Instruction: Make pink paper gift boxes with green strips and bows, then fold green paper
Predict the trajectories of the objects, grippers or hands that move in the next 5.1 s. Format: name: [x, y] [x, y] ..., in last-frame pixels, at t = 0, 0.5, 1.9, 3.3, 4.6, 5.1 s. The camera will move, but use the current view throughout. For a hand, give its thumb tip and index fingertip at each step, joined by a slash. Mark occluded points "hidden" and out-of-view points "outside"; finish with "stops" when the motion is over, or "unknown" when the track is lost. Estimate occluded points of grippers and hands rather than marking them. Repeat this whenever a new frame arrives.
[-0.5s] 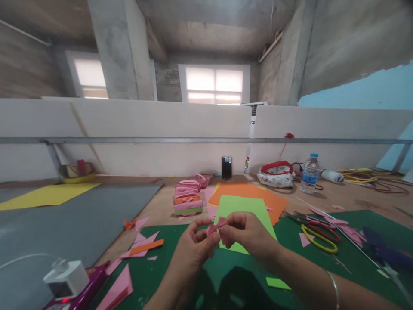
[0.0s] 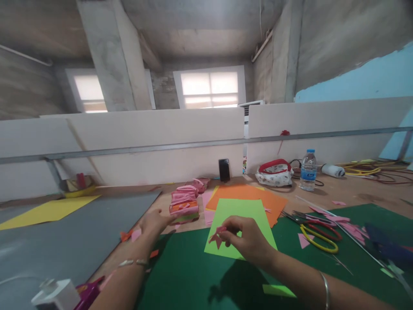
pink paper bow: [219, 235] [221, 229] [227, 210] [231, 211] [228, 214] [227, 212]
pink paper box with green strip: [185, 214] [201, 200] [218, 198] [222, 203] stops
left hand: [172, 209]/[168, 207] [203, 203]/[198, 205] [220, 208]/[220, 203] [226, 214]/[225, 209] [224, 215]/[220, 210] [222, 214]/[218, 209]
right hand: [219, 233]/[219, 238] [222, 226]/[222, 229] [231, 212]/[234, 218] [231, 211]/[236, 216] [227, 211]/[231, 209] [227, 210]/[231, 209]

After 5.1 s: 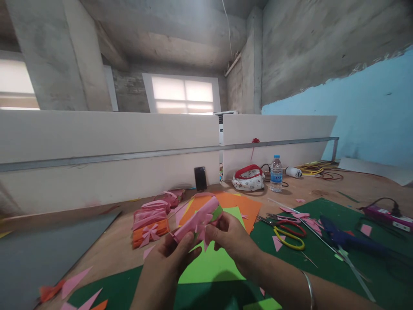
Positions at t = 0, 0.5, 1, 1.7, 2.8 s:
pink paper bow: [203, 230] [193, 224] [192, 225] [172, 224] [179, 244]
pink paper box with green strip: [197, 220] [186, 216] [184, 217] [163, 216] [182, 235]
left hand: [198, 234]/[193, 227] [183, 231]/[180, 226] [181, 230]/[179, 226] [157, 222]/[159, 222] [170, 229]/[170, 228]
right hand: [203, 228]/[208, 224] [203, 229]/[208, 223] [202, 248]/[200, 249] outside [199, 237]/[198, 244]

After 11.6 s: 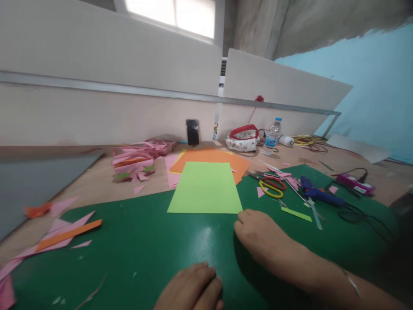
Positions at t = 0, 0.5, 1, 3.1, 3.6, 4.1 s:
green paper sheet: [206, 185] [206, 185] [197, 206] [192, 215] [193, 215] [201, 232]
right hand: [244, 232]/[243, 241] [267, 221]/[261, 228] [223, 255]/[209, 236] [230, 205]/[236, 207] [229, 207]/[239, 209] [249, 247]/[243, 242]

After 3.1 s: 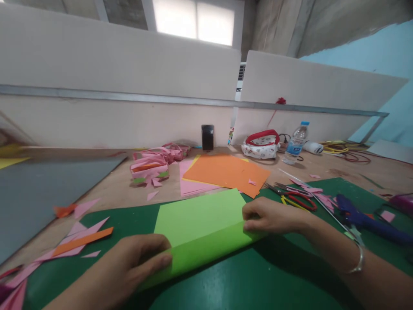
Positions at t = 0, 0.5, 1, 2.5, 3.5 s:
green paper sheet: [201, 232] [203, 232] [211, 256] [210, 228] [206, 217]
left hand: [174, 251]/[160, 272] [179, 246]/[163, 267] [182, 245]/[176, 217] unknown
right hand: [245, 227]/[253, 230] [244, 229]/[257, 233] [272, 293]/[263, 284] [252, 207]/[236, 199] [249, 193]/[244, 199]

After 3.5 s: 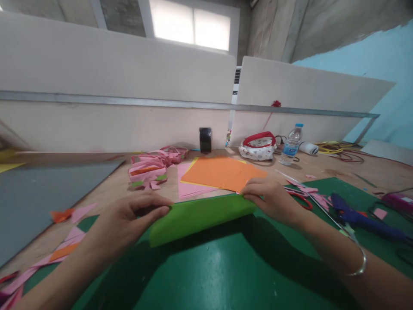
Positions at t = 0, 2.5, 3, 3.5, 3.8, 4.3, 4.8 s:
green paper sheet: [203, 218] [208, 256] [210, 269] [212, 267] [211, 269] [210, 263] [209, 258]
right hand: [246, 193]/[241, 199] [275, 250]/[272, 269] [286, 261]/[270, 273] [288, 266]/[275, 277] [284, 262]/[274, 277] [284, 259]/[279, 276] [285, 260]/[281, 277]

